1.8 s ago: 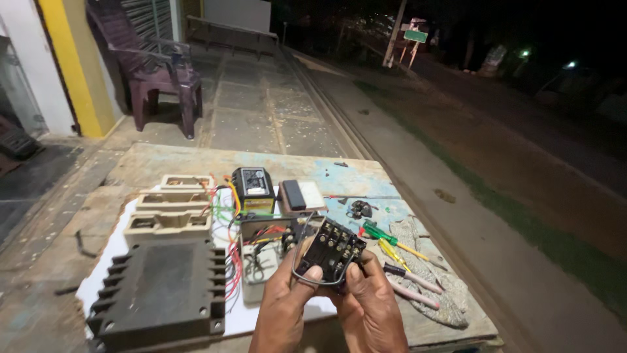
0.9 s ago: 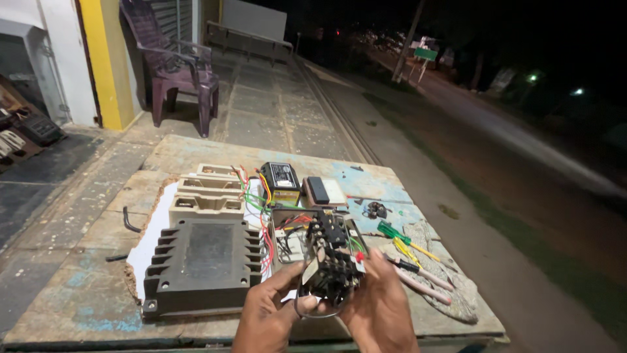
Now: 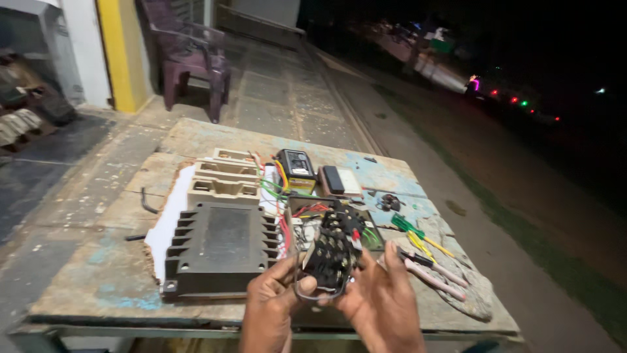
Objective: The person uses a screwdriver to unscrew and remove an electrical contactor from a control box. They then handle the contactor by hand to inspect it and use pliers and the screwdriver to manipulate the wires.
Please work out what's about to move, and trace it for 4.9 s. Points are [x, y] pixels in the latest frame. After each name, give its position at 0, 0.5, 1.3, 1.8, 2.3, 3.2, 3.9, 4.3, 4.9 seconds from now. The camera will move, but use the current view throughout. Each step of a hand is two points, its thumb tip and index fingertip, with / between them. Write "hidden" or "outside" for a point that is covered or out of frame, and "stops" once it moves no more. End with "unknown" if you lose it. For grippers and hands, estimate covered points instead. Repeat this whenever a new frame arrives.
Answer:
black contactor block with red button: [328, 261] [305, 244] [315, 248] [318, 250] [316, 251] [315, 250] [314, 252] [334, 262] [335, 264]
left hand: [315, 280]/[319, 255] [287, 273]/[291, 248] [301, 278]/[293, 257] [307, 282]/[300, 262] [304, 281]/[299, 260] [302, 281]/[297, 262] [299, 281]/[300, 257] [308, 285]/[312, 256] [306, 284]/[314, 255]
right hand: [388, 250]/[338, 244] [307, 274]/[328, 242] [313, 271]/[334, 241] [323, 269]/[336, 246] [317, 272]/[334, 247] [320, 273]/[338, 250] [321, 284]/[339, 248] [369, 231]/[336, 236] [366, 240]/[335, 245]

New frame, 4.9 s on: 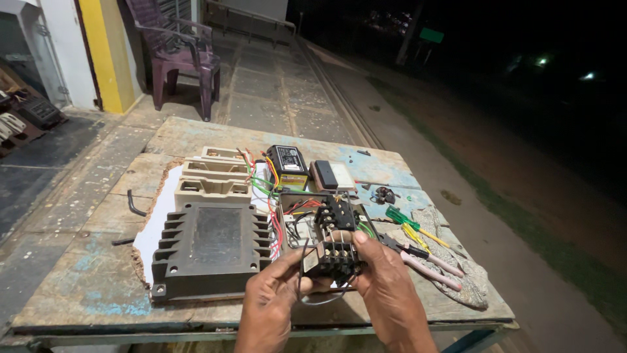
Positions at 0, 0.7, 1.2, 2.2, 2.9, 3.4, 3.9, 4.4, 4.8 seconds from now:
black contactor block with red button: [332, 260] [325, 247] [331, 247] [328, 251] [329, 270] [331, 271] [318, 279] [319, 283] [321, 284]
left hand: [304, 281]/[311, 251] [309, 274]/[309, 254] [314, 277]/[310, 256] [312, 281]/[305, 260] [307, 291]/[311, 263] [303, 293]/[305, 264] [303, 300]/[314, 267] [296, 313]/[318, 277] [297, 312]/[315, 279]
right hand: [363, 235]/[332, 241] [326, 276]/[330, 245] [328, 273]/[342, 249] [328, 272]/[342, 249] [359, 239]/[330, 243] [365, 244]/[331, 249] [347, 284]/[354, 266] [330, 297]/[349, 279] [343, 298]/[351, 281]

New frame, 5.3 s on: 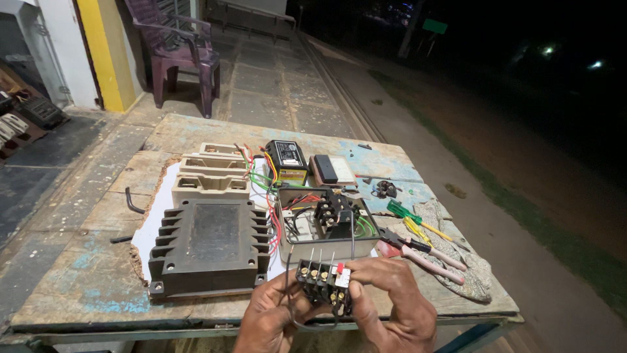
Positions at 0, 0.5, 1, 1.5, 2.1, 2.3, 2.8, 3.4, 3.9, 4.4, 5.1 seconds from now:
black contactor block with red button: [324, 282] [326, 283] [328, 283] [338, 283] [332, 253] [334, 253] [338, 258] [338, 259] [338, 260] [337, 268] [332, 268]
left hand: [300, 308]/[318, 276] [296, 311]/[320, 274] [307, 299]/[321, 274] [314, 299]/[321, 271] [316, 281]/[316, 262] [317, 283]/[316, 265] [321, 287]/[317, 268] [321, 289]/[316, 267] [322, 291]/[318, 268] [309, 287]/[313, 260] [311, 286]/[322, 264]
right hand: [356, 285]/[357, 275] [356, 285]/[358, 272] [359, 284]/[361, 274] [369, 263]/[340, 255] [332, 287]/[345, 247] [335, 280]/[352, 251] [339, 283]/[364, 257] [338, 283]/[362, 256] [337, 283]/[362, 257] [401, 250]/[363, 232] [371, 275]/[372, 255]

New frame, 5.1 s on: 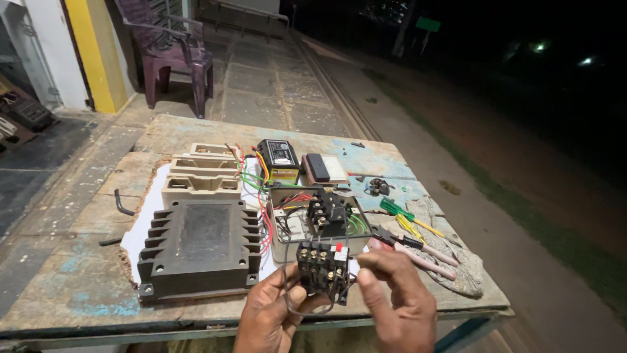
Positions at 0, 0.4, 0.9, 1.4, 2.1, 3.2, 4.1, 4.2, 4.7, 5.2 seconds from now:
black contactor block with red button: [323, 269] [322, 275] [325, 277] [329, 278] [333, 281] [340, 280] [347, 264] [366, 250] [390, 188] [375, 179]
left hand: [302, 287]/[314, 265] [299, 294]/[314, 271] [302, 294]/[315, 273] [304, 296]/[313, 269] [305, 296]/[312, 268] [312, 298]/[318, 268] [320, 285]/[325, 260] [340, 266]/[348, 248] [361, 221]/[362, 203] [350, 212]/[345, 180]
right hand: [362, 274]/[362, 255] [345, 283]/[352, 264] [348, 283]/[354, 270] [375, 260]/[369, 246] [377, 254]/[360, 252] [375, 260]/[344, 256] [351, 277]/[344, 250] [371, 255]/[363, 241] [381, 192]/[392, 197] [389, 191]/[399, 189]

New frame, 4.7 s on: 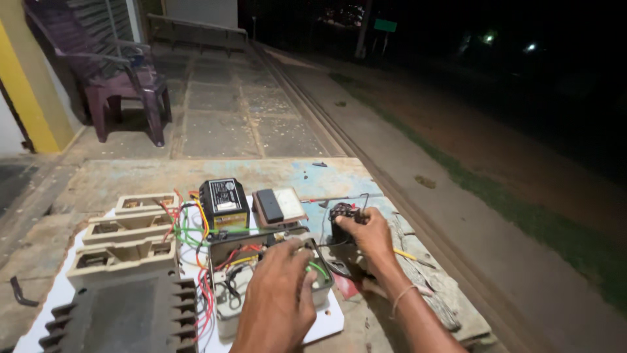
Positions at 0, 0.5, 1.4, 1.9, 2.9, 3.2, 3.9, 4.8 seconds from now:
black contactor block with red button: [346, 222] [328, 214] stops
green-handled screwdriver: [402, 254] [402, 254] [366, 232] [378, 207] [354, 192] [390, 162] [320, 171] [320, 184]
left hand: [311, 277]/[310, 254] [300, 263]/[290, 222] [253, 269]/[250, 231] [241, 272]/[245, 240] [251, 273]/[250, 241] [248, 272]/[246, 241] [243, 245]/[258, 227] [230, 233]/[227, 219]
right hand: [340, 220]/[353, 222] [349, 217]/[361, 211] [374, 244]/[365, 231] [378, 220]/[380, 213] [340, 205]/[352, 194] [404, 139]/[374, 166] [311, 193]/[312, 202] [330, 201]/[331, 187]

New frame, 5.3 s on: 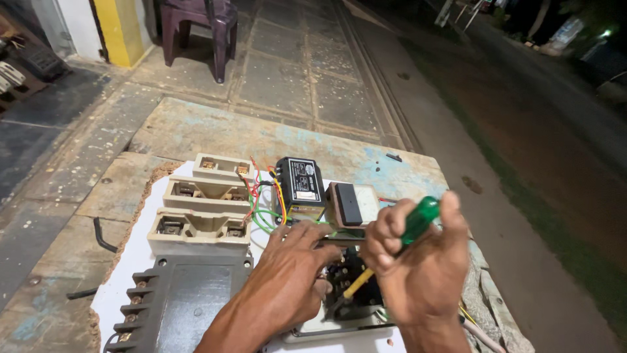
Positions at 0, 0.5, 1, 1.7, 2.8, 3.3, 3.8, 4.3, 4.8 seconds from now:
green-handled screwdriver: [395, 245] [380, 250] [374, 261] [374, 269] [362, 272] [362, 278] [366, 267] [365, 273] [364, 275]
left hand: [321, 289]/[337, 253] [307, 295]/[330, 246] [318, 281]/[330, 245] [311, 294]/[330, 254] [304, 287]/[330, 245] [301, 286]/[329, 242] [304, 286]/[330, 250] [304, 290]/[329, 246] [305, 291]/[332, 244]
right hand: [459, 195]/[405, 235] [422, 204]/[387, 262] [404, 223]/[379, 278] [408, 228]/[374, 252] [390, 215]/[368, 259] [388, 218]/[369, 273] [384, 202]/[373, 250] [407, 209]/[380, 249] [398, 216]/[374, 250]

